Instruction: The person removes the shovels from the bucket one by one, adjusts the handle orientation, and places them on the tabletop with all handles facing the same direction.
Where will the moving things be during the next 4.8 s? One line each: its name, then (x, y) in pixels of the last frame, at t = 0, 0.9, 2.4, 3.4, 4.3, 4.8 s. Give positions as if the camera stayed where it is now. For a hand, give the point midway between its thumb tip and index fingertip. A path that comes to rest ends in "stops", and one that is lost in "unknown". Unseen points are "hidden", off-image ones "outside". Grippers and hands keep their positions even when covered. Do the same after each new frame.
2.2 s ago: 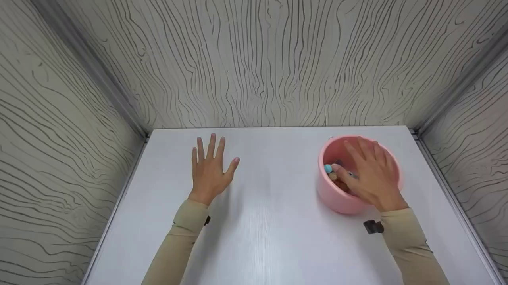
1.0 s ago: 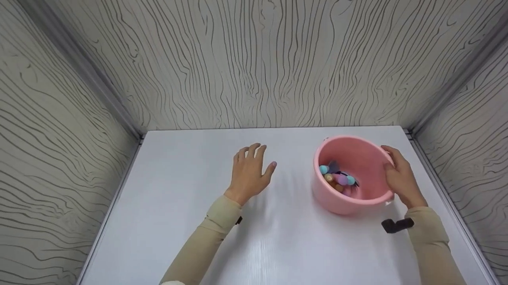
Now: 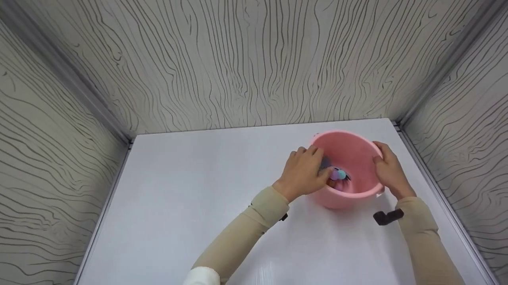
light blue round-bladed shovel: (341, 174) hidden hidden hidden (342, 154) (328, 147)
left hand: (332, 171) (351, 186) (351, 185) (336, 179) (332, 171) (328, 164)

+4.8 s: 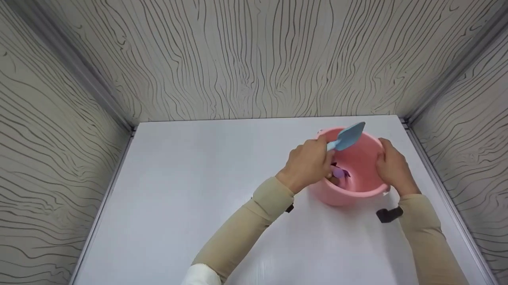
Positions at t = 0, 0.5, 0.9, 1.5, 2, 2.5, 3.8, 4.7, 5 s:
light blue round-bladed shovel: (337, 143) (327, 139) (310, 140) (295, 151) (290, 168) (288, 173) (295, 180) stops
left hand: (335, 160) (325, 156) (315, 156) (305, 168) (300, 184) (301, 188) (304, 196) (303, 200) (301, 199)

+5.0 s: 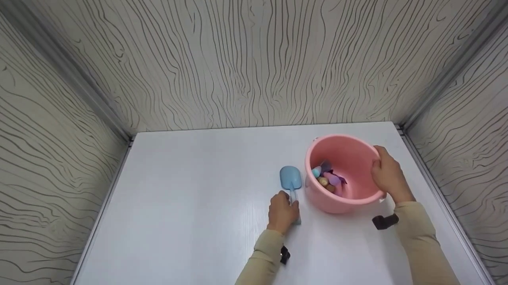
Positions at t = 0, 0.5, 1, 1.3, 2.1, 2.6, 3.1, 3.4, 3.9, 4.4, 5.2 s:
purple shovel with pink handle: (333, 180) (333, 180) (333, 180) (333, 180) hidden hidden hidden hidden (336, 157) (330, 158) (316, 159)
left hand: (299, 207) (298, 189) (323, 163) (338, 161) (345, 185) (345, 183) (348, 181) (343, 176) (336, 173) (332, 173) (320, 170)

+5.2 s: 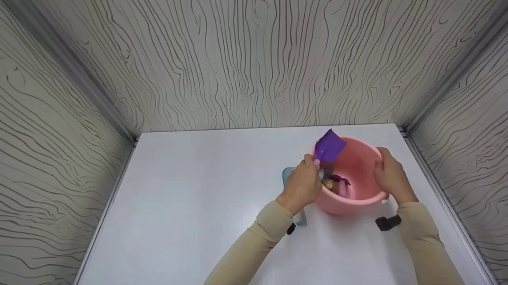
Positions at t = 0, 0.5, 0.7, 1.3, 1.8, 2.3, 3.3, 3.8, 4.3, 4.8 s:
purple shovel with pink handle: (319, 160) (310, 161) (305, 163) (285, 172) (276, 182) (271, 188) (274, 192) (275, 195) (275, 195) (283, 201)
left hand: (323, 171) (316, 171) (311, 172) (292, 183) (285, 193) (280, 199) (282, 203) (281, 208) stops

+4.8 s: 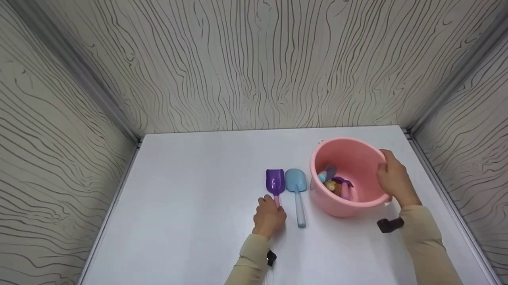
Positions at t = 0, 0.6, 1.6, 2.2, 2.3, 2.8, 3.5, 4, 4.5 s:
light blue pointed shovel: hidden hidden hidden hidden hidden hidden (344, 161) (340, 162) (333, 162)
left hand: (282, 211) (303, 177) (348, 175) (347, 185) (348, 184) (348, 184) (348, 180) (342, 179) (336, 179)

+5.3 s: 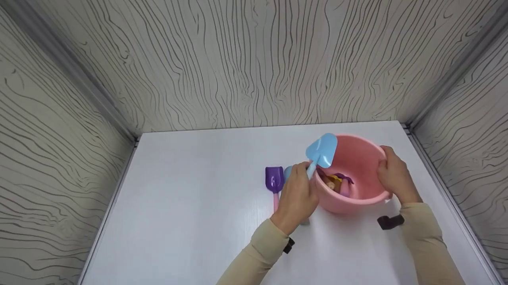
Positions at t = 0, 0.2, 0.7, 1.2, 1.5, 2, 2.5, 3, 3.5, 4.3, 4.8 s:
light blue pointed shovel: (314, 165) (302, 169) (281, 172) (267, 180) (258, 183) (253, 189) (252, 191) stops
left hand: (318, 178) (308, 180) (287, 185) (274, 191) (266, 194) (261, 198) (260, 200) (260, 203) (261, 204) (262, 204) (260, 196)

